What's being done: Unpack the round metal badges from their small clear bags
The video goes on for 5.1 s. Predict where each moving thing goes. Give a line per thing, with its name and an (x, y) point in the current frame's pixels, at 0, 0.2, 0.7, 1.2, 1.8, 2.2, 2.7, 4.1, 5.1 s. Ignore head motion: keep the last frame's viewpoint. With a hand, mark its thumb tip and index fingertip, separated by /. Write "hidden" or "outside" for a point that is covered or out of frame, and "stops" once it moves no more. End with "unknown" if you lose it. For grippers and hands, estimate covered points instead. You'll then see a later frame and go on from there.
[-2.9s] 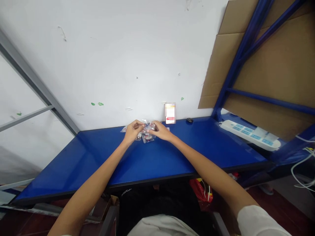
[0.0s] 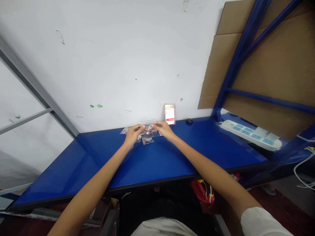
round metal badge in small clear bag: (149, 130) (149, 131) (148, 128) (147, 131) (148, 131) (150, 132) (151, 132) (151, 133) (133, 124)
left hand: (146, 126)/(147, 129) (146, 126)/(145, 124) (145, 126)/(145, 120) (144, 126)/(145, 127) (145, 127)/(145, 127) (147, 129)/(147, 129) (149, 130)/(149, 131) (149, 130)/(149, 130) (129, 122)/(128, 124)
right hand: (151, 125)/(150, 126) (151, 126)/(150, 122) (152, 125)/(150, 117) (151, 127)/(151, 127) (150, 128)/(151, 125) (149, 130)/(150, 125) (149, 130)/(151, 126) (149, 130)/(150, 131) (158, 122)/(158, 123)

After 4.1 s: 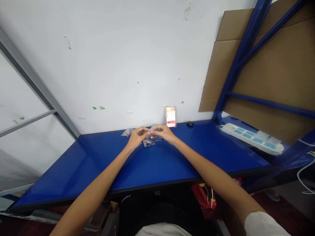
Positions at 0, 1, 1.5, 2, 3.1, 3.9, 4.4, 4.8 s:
round metal badge in small clear bag: (153, 136) (134, 127) (124, 140) (123, 142) hidden (124, 140) stops
round metal badge in small clear bag: (149, 142) (149, 142) (149, 142) (149, 142) (146, 137) (150, 133) (151, 132) (152, 131)
left hand: (151, 133)/(151, 133) (131, 124)/(130, 126) (124, 134)/(123, 136) (123, 138)/(120, 139) (140, 139)/(143, 134) (148, 129)/(148, 134) (146, 129)/(148, 133) (148, 133)/(149, 133)
right hand: (151, 133)/(151, 133) (159, 125)/(159, 126) (158, 129)/(158, 129) (158, 132)/(157, 132) (152, 139)/(150, 139) (152, 129)/(152, 131) (152, 130)/(153, 128) (153, 130)/(153, 127)

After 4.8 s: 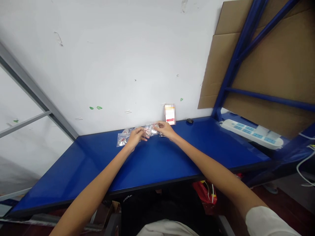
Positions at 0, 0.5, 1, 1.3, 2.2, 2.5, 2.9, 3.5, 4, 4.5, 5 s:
round metal badge in small clear bag: (152, 130) (153, 129) (154, 130) (153, 128) (147, 131) (146, 137) (149, 135) (148, 134) (149, 135) (151, 136) (151, 136)
right hand: (152, 128)/(152, 126) (154, 124)/(153, 123) (154, 124)/(155, 125) (157, 122)/(155, 122) (151, 132)/(151, 130) (147, 136)/(148, 135) (150, 131)/(150, 131) (152, 128)/(150, 127) (153, 127)/(151, 129) (152, 130)/(151, 129) (152, 131)/(152, 130)

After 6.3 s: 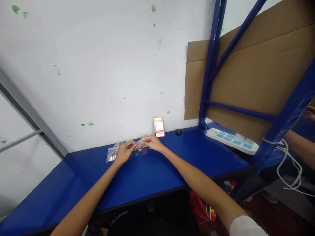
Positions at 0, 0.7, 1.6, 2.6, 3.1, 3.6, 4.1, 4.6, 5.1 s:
left hand: (138, 144)/(138, 146) (137, 146)/(139, 145) (142, 148)/(145, 146) (138, 145)/(138, 142) (136, 145)/(137, 143) stops

